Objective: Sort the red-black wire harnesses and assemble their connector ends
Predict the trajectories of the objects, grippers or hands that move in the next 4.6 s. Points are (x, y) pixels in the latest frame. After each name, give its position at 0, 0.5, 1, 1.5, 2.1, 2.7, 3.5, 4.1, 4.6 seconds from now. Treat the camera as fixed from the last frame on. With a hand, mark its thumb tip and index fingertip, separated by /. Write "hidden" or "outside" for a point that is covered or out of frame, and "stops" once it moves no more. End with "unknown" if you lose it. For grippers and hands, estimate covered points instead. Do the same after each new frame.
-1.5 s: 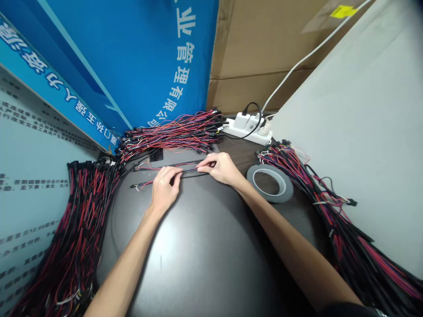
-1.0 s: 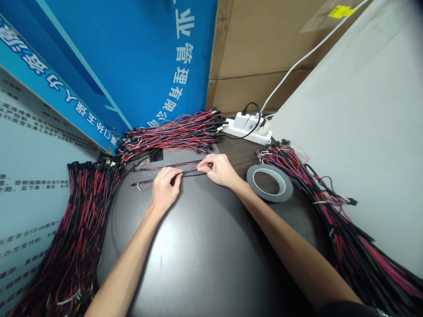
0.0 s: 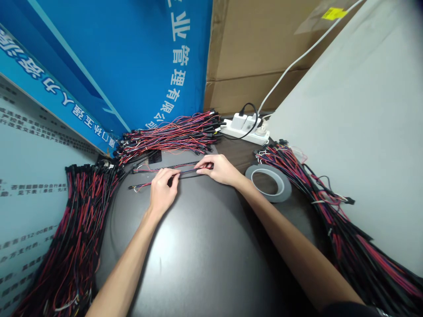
left hand: (179, 174)/(182, 174) (178, 174)/(182, 175) (174, 176)/(176, 171) (170, 178)/(172, 173) (171, 177)/(174, 172) (174, 175)/(172, 168) (175, 174)/(177, 171) (177, 177)/(180, 178) (175, 178)/(179, 183)

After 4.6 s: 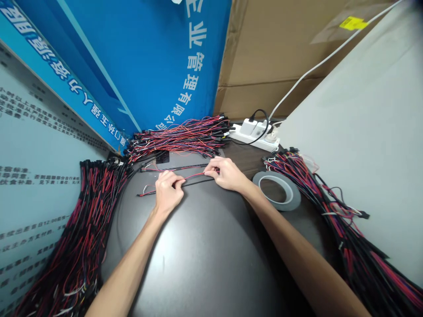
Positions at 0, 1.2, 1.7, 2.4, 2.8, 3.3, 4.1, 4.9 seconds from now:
red-black wire harness with splayed black lead: hidden hidden hidden hidden hidden hidden (181, 89) (212, 50)
right hand: (207, 172)/(205, 176) (214, 165)/(216, 169) (212, 167)/(214, 171) (215, 166)/(216, 169) (217, 164)/(217, 168) (196, 174)/(195, 177) (197, 171)/(195, 172) (199, 169)/(196, 167)

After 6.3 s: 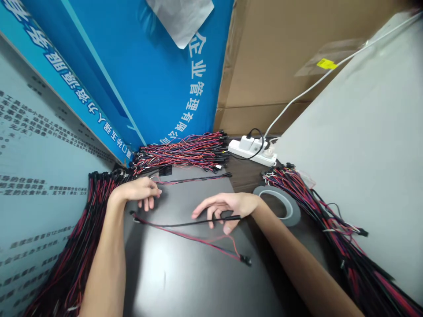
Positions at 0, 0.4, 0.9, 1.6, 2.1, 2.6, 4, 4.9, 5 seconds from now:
left hand: (164, 196)/(158, 200) (162, 169)/(170, 150) (170, 153)/(174, 152) (168, 145)/(168, 146) (162, 169)/(163, 156) (156, 145)/(160, 143) (156, 158)/(160, 144) (167, 166)/(168, 149) (167, 164)/(169, 150)
right hand: (228, 239)/(194, 215) (211, 175)/(205, 164) (199, 160)/(197, 152) (192, 161)/(188, 143) (192, 163)/(187, 152) (184, 163)/(181, 138) (196, 140)/(190, 140) (204, 146)/(199, 143) (202, 147)/(199, 142)

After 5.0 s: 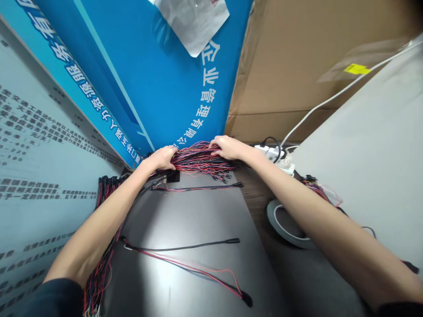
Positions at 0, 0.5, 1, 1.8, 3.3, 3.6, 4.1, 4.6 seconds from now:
bundle of red-black wire harnesses: (192, 158) (190, 152) (191, 151) (190, 151) (182, 140) (179, 155) (180, 159) (183, 160)
left hand: (176, 169)/(177, 155) (173, 139)/(179, 135) (171, 143)/(175, 140) (172, 147)/(173, 140) unknown
right hand: (212, 153)/(209, 148) (206, 158)/(212, 133) (218, 147)/(215, 140) (218, 148)/(210, 139) (209, 152)/(207, 142) (201, 149)/(197, 147) (193, 158)/(195, 149) (200, 153)/(206, 134)

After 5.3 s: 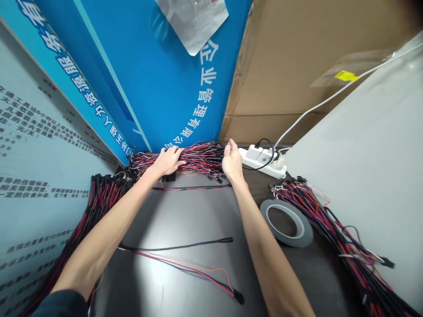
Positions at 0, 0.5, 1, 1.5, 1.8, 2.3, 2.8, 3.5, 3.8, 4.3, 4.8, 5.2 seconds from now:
red-black wire harness: hidden hidden hidden hidden hidden hidden hidden (182, 139) (177, 144) (179, 128) (175, 147) hidden
left hand: (185, 161)/(184, 150) (188, 159)/(189, 151) (192, 158)/(192, 148) (191, 158)/(192, 147) (191, 159)/(193, 148) (192, 161)/(194, 150) (174, 150)/(175, 151) (178, 141)/(180, 141) (172, 146)/(178, 147) (173, 127)/(179, 129) (160, 155)/(165, 155) (171, 155)/(174, 150)
right hand: (229, 145)/(229, 139) (229, 151)/(226, 144) (224, 152)/(223, 144) (225, 152)/(221, 151) (227, 151)/(223, 152) (224, 151)/(219, 152) (225, 150)/(222, 149) (224, 151)/(221, 151) (223, 152)/(220, 151) (226, 149)/(224, 146) (221, 151)/(217, 145) (205, 166)/(215, 141)

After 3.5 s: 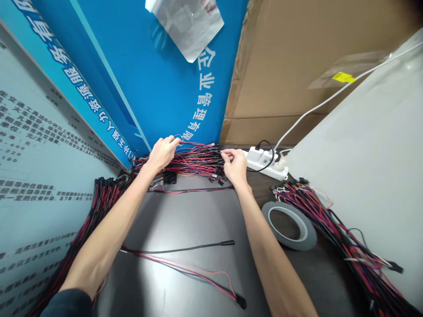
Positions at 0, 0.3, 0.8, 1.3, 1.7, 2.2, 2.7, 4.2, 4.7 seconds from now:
red-black wire harness: (182, 143) (178, 147) (179, 132) (175, 150) hidden hidden hidden hidden hidden
left hand: (178, 145)/(181, 144) (173, 149)/(178, 150) (173, 131)/(179, 133) (161, 158)/(166, 158) (172, 158)/(175, 153) (182, 162)/(185, 155) (182, 155)/(183, 155) (188, 172)/(188, 148) (186, 157)/(186, 152)
right hand: (224, 154)/(221, 153) (223, 155)/(220, 153) (226, 151)/(224, 148) (220, 153)/(216, 147) (205, 169)/(215, 144) (210, 163)/(213, 145) (207, 162)/(214, 146) (214, 164)/(211, 149) (216, 155)/(218, 147)

